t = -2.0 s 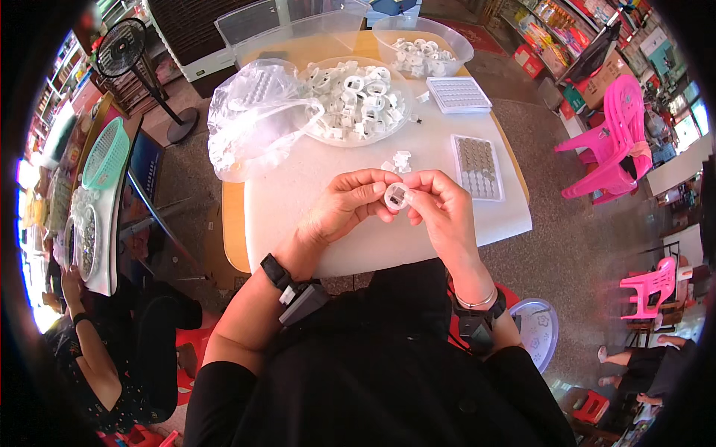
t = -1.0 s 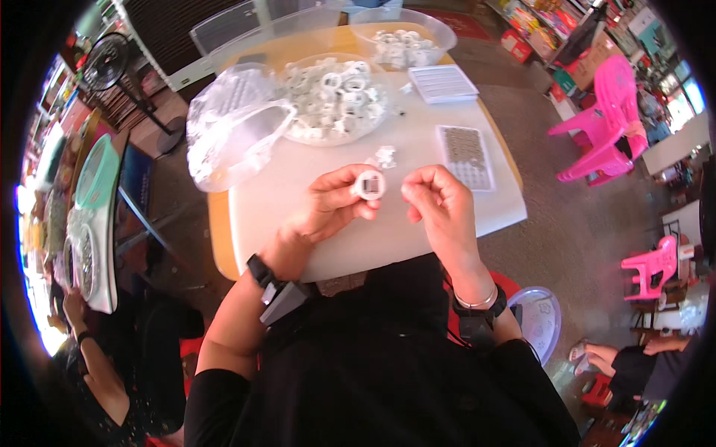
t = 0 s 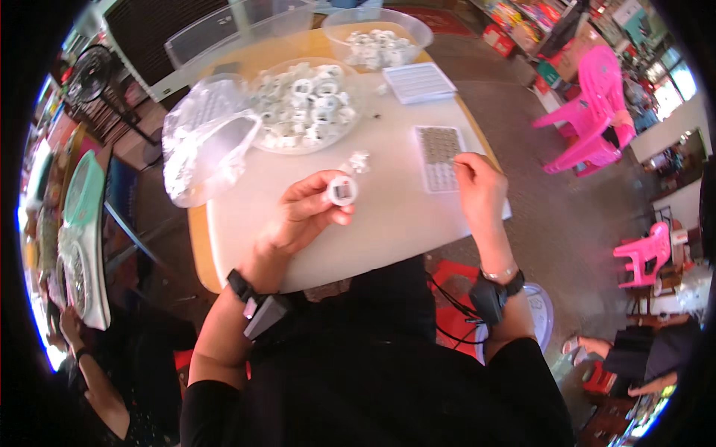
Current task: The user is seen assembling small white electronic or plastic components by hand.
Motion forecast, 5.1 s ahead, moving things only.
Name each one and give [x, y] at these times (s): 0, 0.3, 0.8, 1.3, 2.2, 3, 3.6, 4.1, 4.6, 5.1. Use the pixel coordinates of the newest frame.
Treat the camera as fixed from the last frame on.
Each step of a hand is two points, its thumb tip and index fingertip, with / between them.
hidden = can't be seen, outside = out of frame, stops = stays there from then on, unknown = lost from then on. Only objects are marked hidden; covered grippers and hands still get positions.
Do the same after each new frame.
round white plastic LED housing: [342, 191] [348, 196] [354, 211] [353, 208] [356, 200] [357, 200] [355, 199] [360, 209] [355, 210] [354, 203]
silver button cell battery: hidden [360, 194] [358, 210] [357, 208] [357, 199] hidden hidden hidden hidden hidden
silver button cell battery: hidden hidden hidden hidden [441, 166] [361, 203] [358, 201] [362, 209] hidden hidden
left hand: [327, 193]/[345, 179] [333, 197]/[352, 183] [343, 208]/[362, 201] [344, 209]/[362, 199] [340, 199]/[358, 189] [346, 199]/[362, 193] [347, 196]/[361, 192] [354, 204]/[366, 200] [348, 204]/[363, 201] [341, 199]/[359, 196]
right hand: [460, 166]/[460, 163] [372, 194]/[370, 190] [364, 213]/[373, 205] [362, 207]/[364, 198] [443, 170]/[444, 168] [371, 203]/[368, 197] [366, 199]/[363, 192] [368, 205]/[366, 200] [363, 205]/[366, 202] [365, 200]/[363, 195]

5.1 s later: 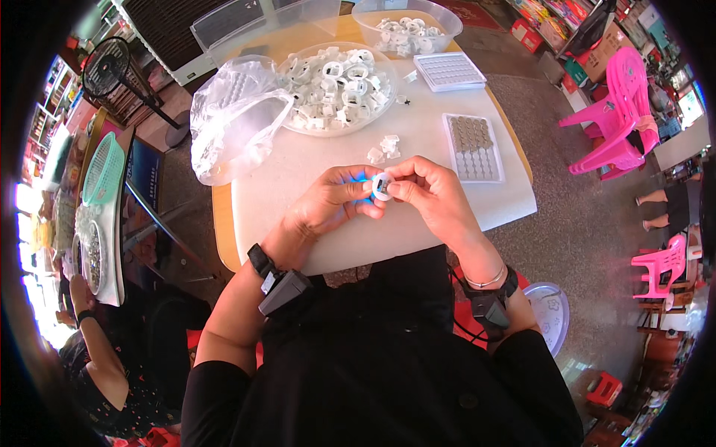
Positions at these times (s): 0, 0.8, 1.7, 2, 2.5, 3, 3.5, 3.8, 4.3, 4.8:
round white plastic LED housing: [381, 187] [381, 182] [377, 189] [386, 174] [357, 156] [364, 155] [367, 157] [368, 158] [374, 167] [375, 170]
small white plastic battery cover: hidden hidden hidden hidden hidden [395, 144] [392, 185] [389, 188] [377, 168] [376, 169]
left hand: [369, 182]/[387, 180] [373, 178]/[386, 174] [365, 166]/[382, 189] [369, 168]/[387, 166] [341, 157]/[355, 148] [347, 155]/[364, 145] [351, 158]/[367, 148] [351, 159]/[368, 150] [358, 165]/[377, 156] [364, 168]/[381, 159]
right hand: [393, 184]/[391, 180] [386, 196]/[390, 182] [390, 181]/[387, 180] [400, 169]/[397, 169] [421, 138]/[421, 139] [404, 140]/[401, 135] [407, 185]/[404, 179] [406, 191]/[401, 185] [397, 178]/[393, 167] [393, 180]/[389, 169]

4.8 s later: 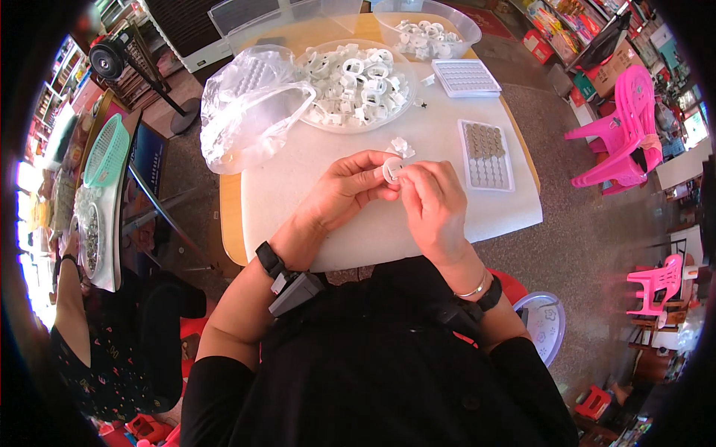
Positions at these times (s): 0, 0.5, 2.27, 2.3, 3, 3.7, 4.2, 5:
round white plastic LED housing: hidden hidden [369, 98] [368, 98] [389, 166] [401, 178] [388, 172] [389, 170]
left hand: [380, 168]/[397, 160] [381, 165]/[392, 159] [389, 173]/[398, 168] [390, 173]/[398, 167] [375, 166]/[398, 157] [389, 170]/[408, 170] [378, 173]/[390, 164] [372, 169]/[393, 162]
right hand: [409, 182]/[407, 171] [405, 177]/[406, 170] [378, 95]/[375, 91] [376, 97]/[372, 92] [410, 175]/[408, 154] [414, 173]/[413, 175] [417, 173]/[420, 175] [482, 158]/[481, 152]

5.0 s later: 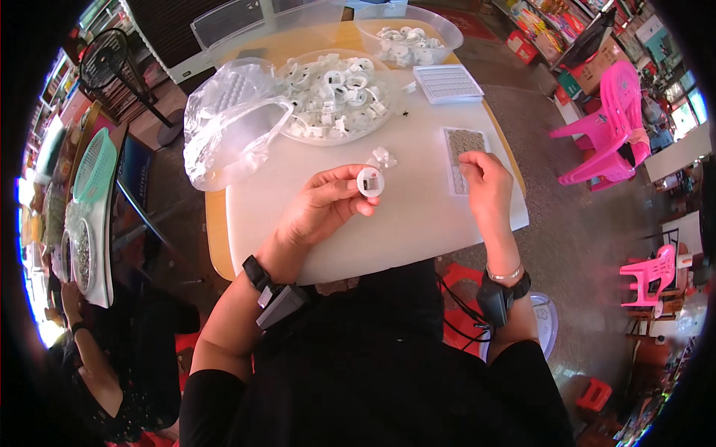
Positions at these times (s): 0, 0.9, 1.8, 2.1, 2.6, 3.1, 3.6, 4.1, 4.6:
round white plastic LED housing: [370, 182] [375, 193] [380, 216] [369, 195] [373, 192] [375, 195] [379, 199] [380, 204] [379, 206]
silver button cell battery: [460, 163] [379, 192] [382, 215] [372, 194] [376, 191] hidden hidden hidden hidden
silver button cell battery: hidden hidden hidden hidden [450, 158] [379, 193] [381, 199] [383, 204] hidden
left hand: [354, 182]/[375, 174] [363, 192]/[380, 180] [373, 214]/[385, 206] [353, 194]/[371, 182] [357, 189]/[376, 179] [363, 194]/[381, 184] [369, 199]/[385, 190] [372, 203]/[386, 194] [372, 204]/[387, 196]
right hand: [466, 165]/[465, 159] [390, 199]/[390, 189] [388, 210]/[389, 201] [464, 156]/[465, 152] [458, 164]/[457, 162] [393, 203]/[390, 190] [393, 199]/[387, 194] [396, 198]/[390, 196] [391, 203]/[388, 198]

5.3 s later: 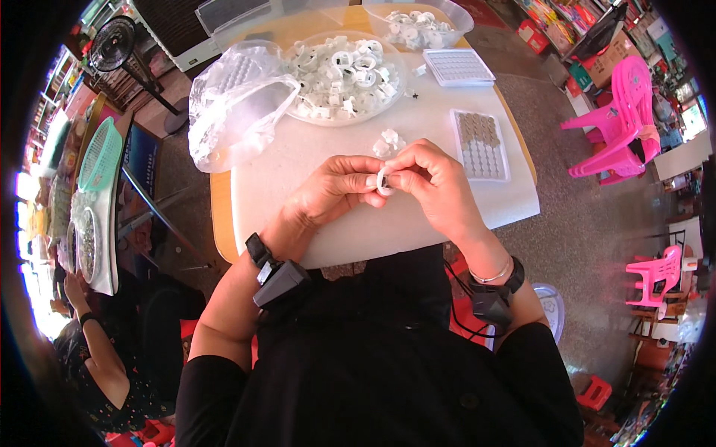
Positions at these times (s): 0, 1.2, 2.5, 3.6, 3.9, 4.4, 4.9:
round white plastic LED housing: [384, 181] [382, 171] [384, 171] [391, 166] [389, 169] [365, 140] [369, 143]
small white plastic battery cover: hidden hidden hidden hidden hidden [398, 143] [404, 168]
left hand: [374, 180]/[390, 172] [372, 166]/[387, 162] [373, 168]/[385, 162] [371, 156]/[392, 161] [371, 161]/[389, 157] [351, 139]/[366, 137] [355, 140]/[372, 138]
right hand: [394, 177]/[390, 172] [391, 180]/[390, 170] [390, 184]/[394, 167] [404, 167]/[402, 169] [405, 167]/[401, 170] [408, 145]/[409, 141] [413, 169]/[414, 170]

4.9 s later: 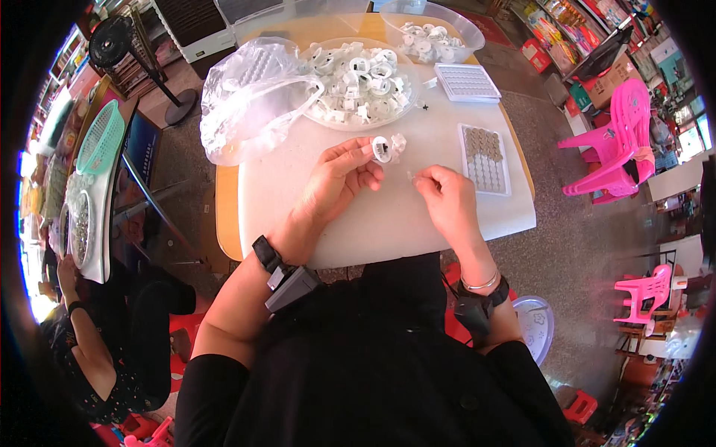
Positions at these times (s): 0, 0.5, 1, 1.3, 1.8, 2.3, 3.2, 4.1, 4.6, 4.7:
round white plastic LED housing: [381, 150] [383, 150] [383, 151] [383, 150] [381, 151] [382, 151] [393, 168] [396, 174] [401, 167] [399, 169]
small white plastic battery cover: [412, 177] [417, 178] [417, 184] [420, 174] [424, 174] [413, 184] [398, 168] [397, 173] [399, 167] [397, 167]
left hand: [368, 146]/[384, 146] [370, 147]/[384, 147] [369, 148]/[384, 146] [369, 148]/[385, 146] [368, 148]/[383, 148] [369, 146]/[385, 145] [380, 163]/[398, 158] [384, 171]/[401, 164] [389, 166]/[396, 156] [392, 169]/[399, 159]
right hand: [421, 178]/[421, 180] [433, 193]/[432, 188] [426, 180]/[424, 179] [432, 180]/[430, 173] [436, 177]/[437, 173] [430, 192]/[430, 182] [411, 182]/[411, 170] [410, 182]/[414, 171] [408, 173]/[414, 166] [405, 175]/[411, 168]

